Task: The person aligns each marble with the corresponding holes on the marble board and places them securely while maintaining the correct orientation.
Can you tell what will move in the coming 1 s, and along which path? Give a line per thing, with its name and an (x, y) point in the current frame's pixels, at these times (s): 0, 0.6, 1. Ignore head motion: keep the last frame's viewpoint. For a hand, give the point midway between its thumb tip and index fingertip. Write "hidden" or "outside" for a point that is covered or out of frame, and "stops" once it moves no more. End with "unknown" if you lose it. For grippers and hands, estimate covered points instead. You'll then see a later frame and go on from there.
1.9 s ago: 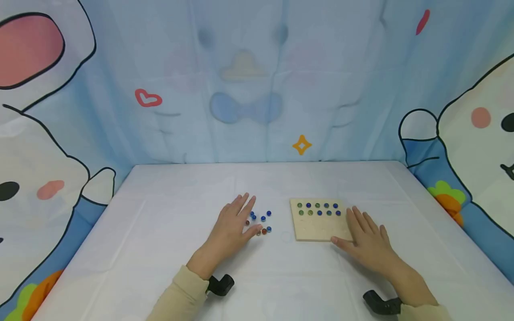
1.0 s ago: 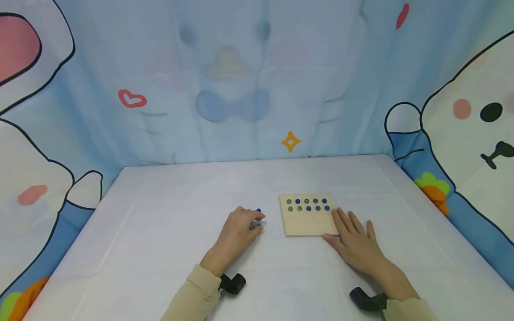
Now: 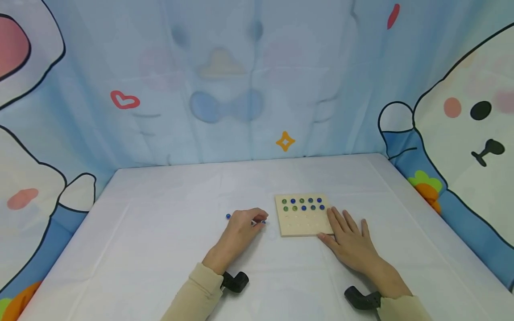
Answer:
blue glass marble: (264, 222) (286, 216) (302, 215)
left hand: (280, 218) (300, 214) (316, 210)

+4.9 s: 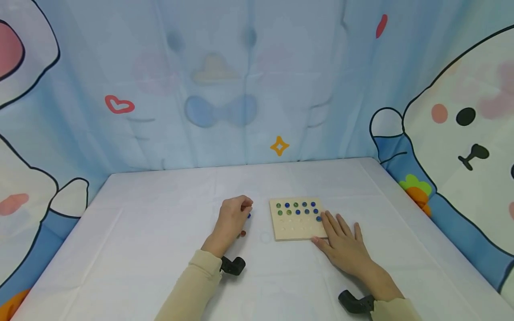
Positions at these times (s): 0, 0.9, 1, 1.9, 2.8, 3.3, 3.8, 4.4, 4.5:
blue glass marble: (249, 216) hidden hidden hidden hidden hidden (310, 217) stops
left hand: (266, 204) (267, 211) (267, 211) (284, 208) (306, 209) (316, 211) (324, 214) stops

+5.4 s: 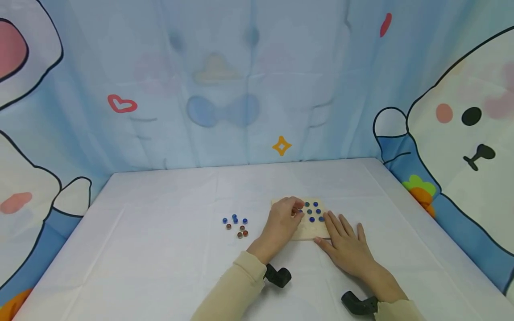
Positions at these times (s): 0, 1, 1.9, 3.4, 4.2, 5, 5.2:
blue glass marble: (225, 220) (225, 220) hidden (224, 219) (228, 215) (242, 213) (247, 212)
left hand: (316, 207) (285, 201) (259, 203) (243, 215) (245, 210) (259, 207) (264, 207)

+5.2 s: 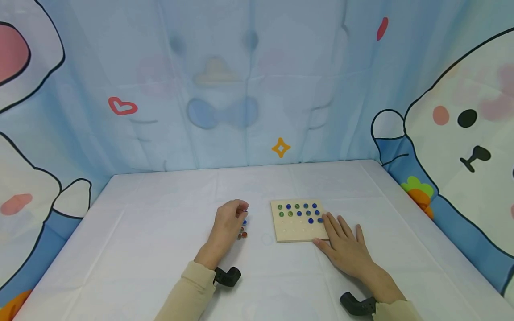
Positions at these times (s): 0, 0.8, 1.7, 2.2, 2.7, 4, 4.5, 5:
blue glass marble: (246, 213) hidden hidden hidden (300, 217) (302, 220) stops
left hand: (263, 208) (277, 208) (293, 210) (303, 211) (313, 213) (316, 217) (313, 213) (304, 213)

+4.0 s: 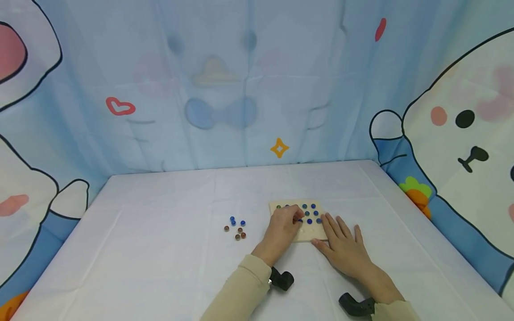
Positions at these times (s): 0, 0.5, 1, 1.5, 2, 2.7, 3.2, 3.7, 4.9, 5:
left hand: (315, 217) (312, 214) (303, 214) (291, 214) (278, 212) (258, 208) (248, 210) (250, 212) (252, 209) (253, 208)

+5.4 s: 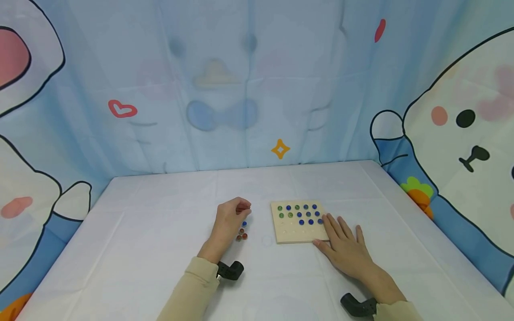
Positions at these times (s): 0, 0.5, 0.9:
left hand: (265, 207) (277, 206) unknown

